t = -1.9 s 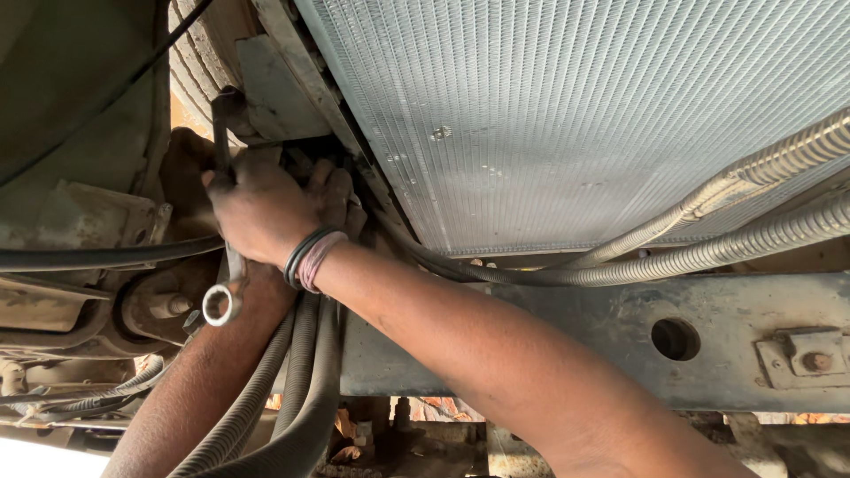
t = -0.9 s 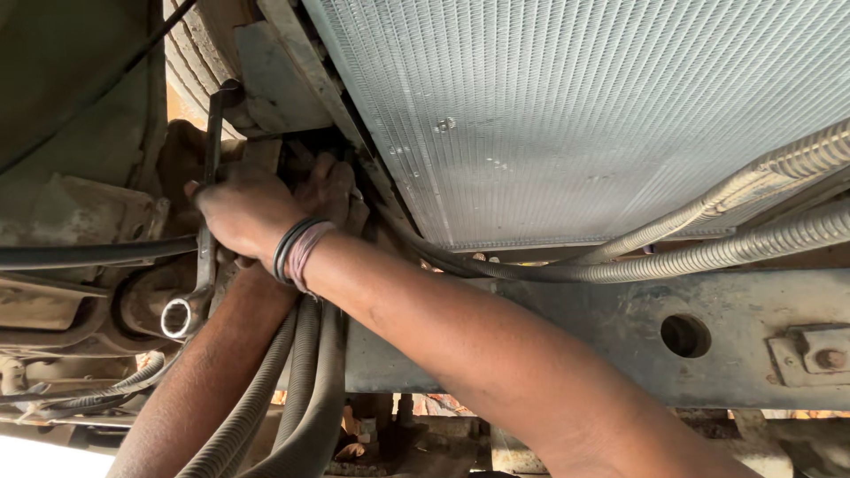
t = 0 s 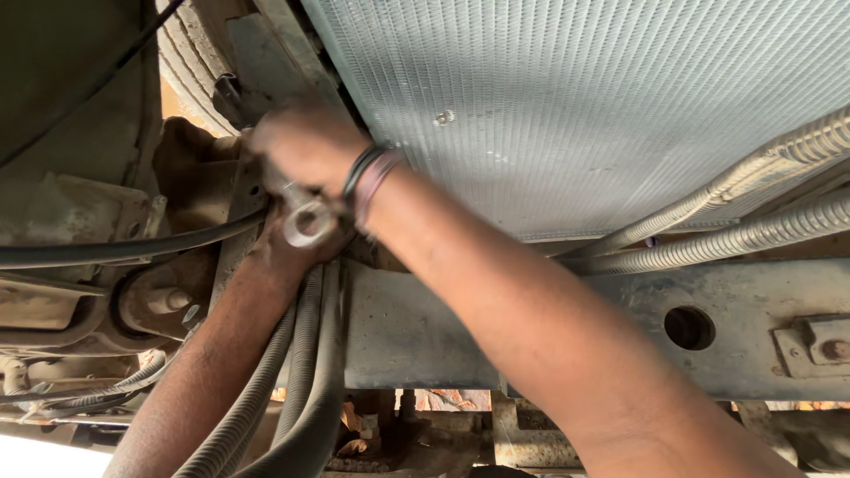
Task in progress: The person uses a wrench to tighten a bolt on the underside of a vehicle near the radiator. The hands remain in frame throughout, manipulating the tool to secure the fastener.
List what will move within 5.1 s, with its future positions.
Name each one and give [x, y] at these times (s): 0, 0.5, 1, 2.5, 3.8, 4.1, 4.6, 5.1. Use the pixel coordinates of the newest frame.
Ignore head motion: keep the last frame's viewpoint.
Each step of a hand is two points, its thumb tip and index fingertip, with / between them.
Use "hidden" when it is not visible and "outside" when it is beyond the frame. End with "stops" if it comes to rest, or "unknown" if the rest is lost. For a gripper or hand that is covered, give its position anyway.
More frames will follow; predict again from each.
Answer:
metal double-ended ring wrench: [266, 157] [199, 196] [265, 152] [274, 137] [185, 199] [219, 174] [263, 159] [173, 197]
left hand: [332, 181]/[325, 161] [352, 203]/[345, 167] [350, 182]/[345, 177] [358, 199]/[348, 195] [354, 202]/[345, 170] [286, 167]/[292, 183] [355, 198]/[342, 176] [352, 205]/[342, 181]
right hand: [246, 138]/[255, 170] [161, 190]/[201, 207] [266, 140]/[252, 145] [276, 121]/[282, 127] [181, 199]/[191, 224] [203, 146]/[222, 196] [287, 138]/[288, 158] [163, 203]/[186, 208]

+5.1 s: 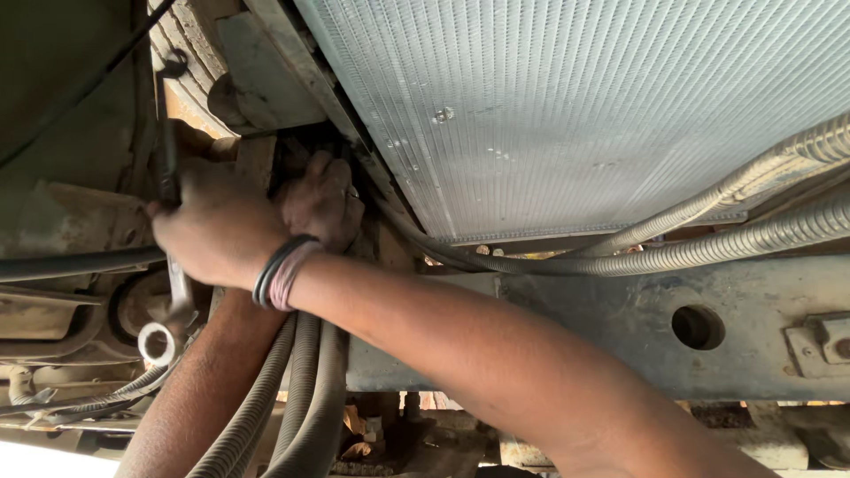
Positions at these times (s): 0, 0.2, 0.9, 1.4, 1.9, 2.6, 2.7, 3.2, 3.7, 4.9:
metal double-ended ring wrench: [170, 202] [205, 198] [191, 205] [238, 159] [225, 190] [264, 144] [272, 133] [266, 151] [187, 201] [189, 205]
left hand: [352, 205]/[342, 181] [306, 167]/[306, 166] [341, 182]/[329, 170] [302, 166]/[287, 169] [304, 206]/[293, 200] [356, 198]/[348, 185] [355, 201]/[347, 192] [349, 202]/[342, 203] [355, 194]/[344, 170] [350, 203]/[341, 168]
right hand: [159, 208]/[183, 213] [194, 203]/[222, 197] [175, 213]/[195, 228] [216, 141]/[224, 173] [213, 180]/[228, 218] [253, 124]/[252, 162] [259, 118]/[264, 151] [255, 137]/[256, 165] [162, 213]/[197, 235] [173, 205]/[207, 242]

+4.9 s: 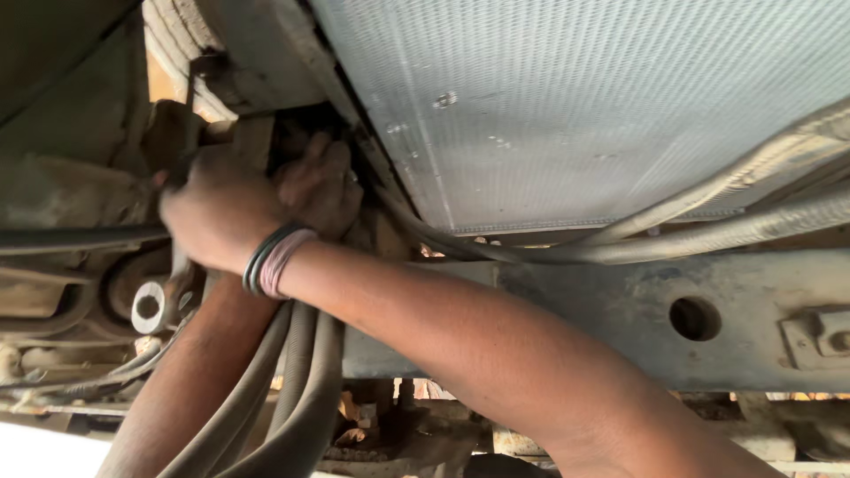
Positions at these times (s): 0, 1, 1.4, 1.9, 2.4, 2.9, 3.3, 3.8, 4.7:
metal double-ended ring wrench: [182, 186] [183, 183] [272, 111] [273, 92] [267, 109] [253, 124] [265, 123] [177, 184] [276, 115]
left hand: [347, 189]/[339, 153] [349, 189]/[339, 163] [348, 184]/[342, 178] [353, 186]/[340, 162] [353, 180]/[339, 179] [351, 188]/[346, 167] [351, 187]/[345, 163] [349, 187]/[335, 154] [346, 184]/[342, 181]
right hand: [166, 185]/[200, 224] [160, 186]/[203, 209] [248, 91]/[253, 123] [282, 108]/[253, 77] [251, 98]/[254, 123] [248, 100]/[244, 114] [259, 110]/[256, 134] [169, 201]/[178, 243] [245, 85]/[246, 121]

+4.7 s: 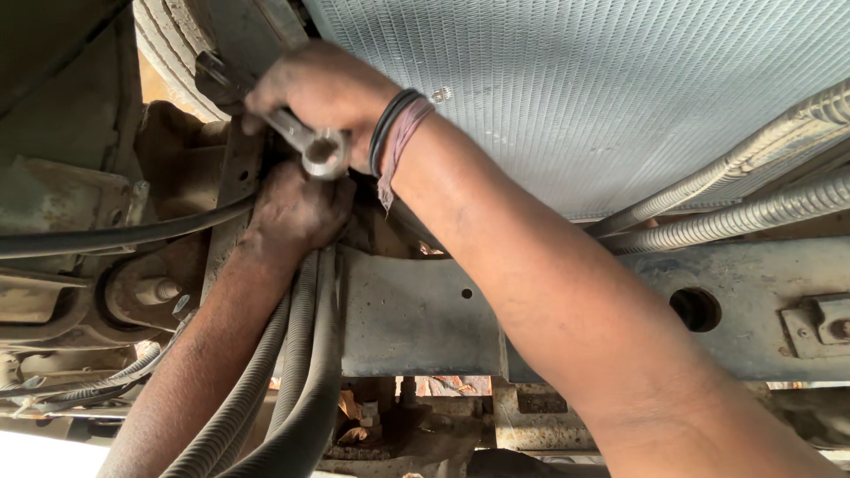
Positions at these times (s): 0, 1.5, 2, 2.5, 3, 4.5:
metal double-ended ring wrench: [268, 114] [270, 106] [177, 188] [182, 181] [268, 107] [173, 183]
left hand: [342, 182]/[337, 180] [345, 181]/[338, 176] [333, 170]/[317, 146] [311, 164]/[324, 148] [345, 179]/[337, 169] [345, 176]/[336, 151]
right hand: [236, 83]/[238, 120] [251, 93]/[249, 120] [156, 200]/[182, 217] [146, 169]/[173, 187] [255, 93]/[249, 107] [173, 179]/[191, 199]

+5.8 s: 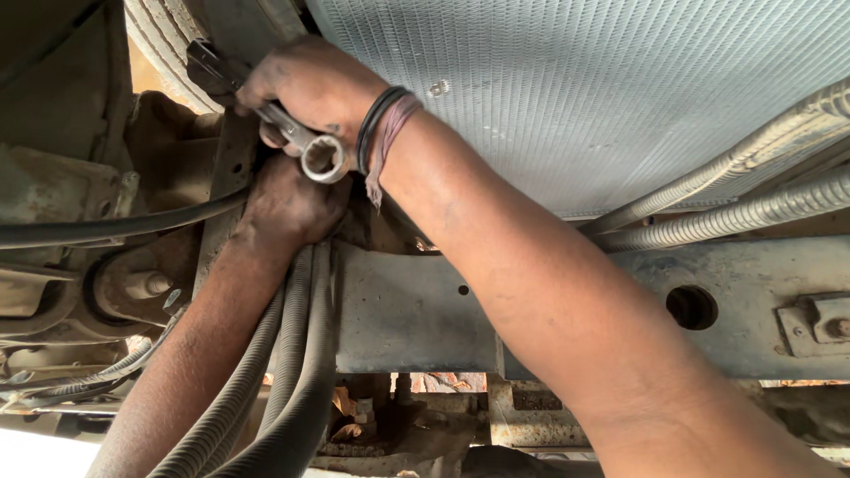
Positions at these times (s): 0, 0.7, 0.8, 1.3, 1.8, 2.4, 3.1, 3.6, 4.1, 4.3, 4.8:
metal double-ended ring wrench: [266, 110] [157, 172] [161, 172] [211, 151] [263, 90] [160, 177] [237, 126] [189, 174] [165, 179] [172, 178] [190, 169]
left hand: [346, 174]/[342, 165] [343, 179]/[332, 135] [344, 176]/[330, 131] [341, 175]/[334, 147] [342, 175]/[335, 161] [338, 176]/[332, 157] [337, 175]/[329, 149] [336, 160]/[325, 131] [340, 175]/[336, 144] [337, 175]/[332, 154] [312, 135]/[316, 133]
right hand: [244, 92]/[243, 113] [161, 181]/[186, 202] [160, 179]/[187, 192] [193, 136]/[215, 165] [249, 73]/[248, 99] [138, 200]/[174, 229] [228, 111]/[234, 137] [168, 166]/[212, 216] [144, 183]/[179, 225] [174, 179]/[195, 205] [180, 163]/[206, 178]

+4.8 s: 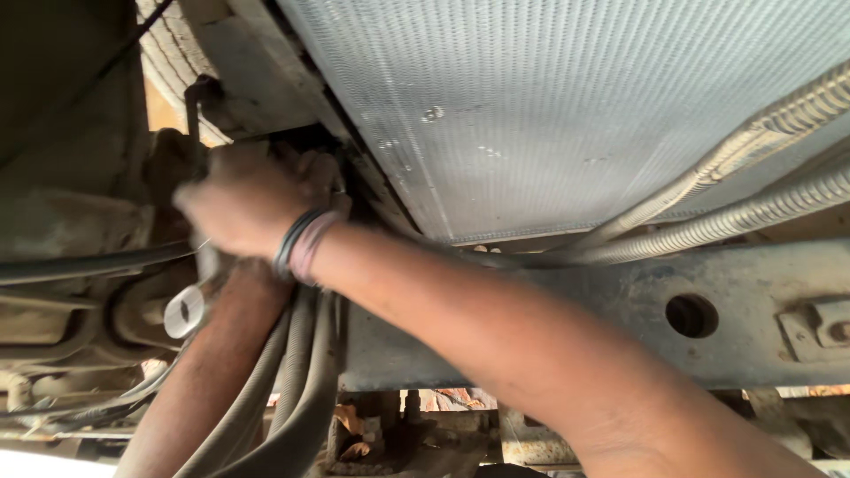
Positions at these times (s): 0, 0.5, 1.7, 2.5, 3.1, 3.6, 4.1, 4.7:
metal double-ended ring wrench: [199, 202] [267, 136] [190, 203] [192, 206] [182, 208] [164, 210] [191, 207] [195, 199]
left hand: [312, 164]/[317, 162] [346, 204]/[337, 190] [334, 195]/[331, 172] [344, 197]/[336, 176] [341, 194]/[332, 175] [348, 194]/[338, 175] [351, 202]/[340, 185] [347, 201]/[337, 187]
right hand: [190, 197]/[214, 209] [250, 111]/[247, 132] [169, 202]/[193, 231] [172, 201]/[185, 221] [160, 207]/[195, 246] [169, 220]/[153, 226] [176, 210]/[199, 225] [187, 207]/[218, 204]

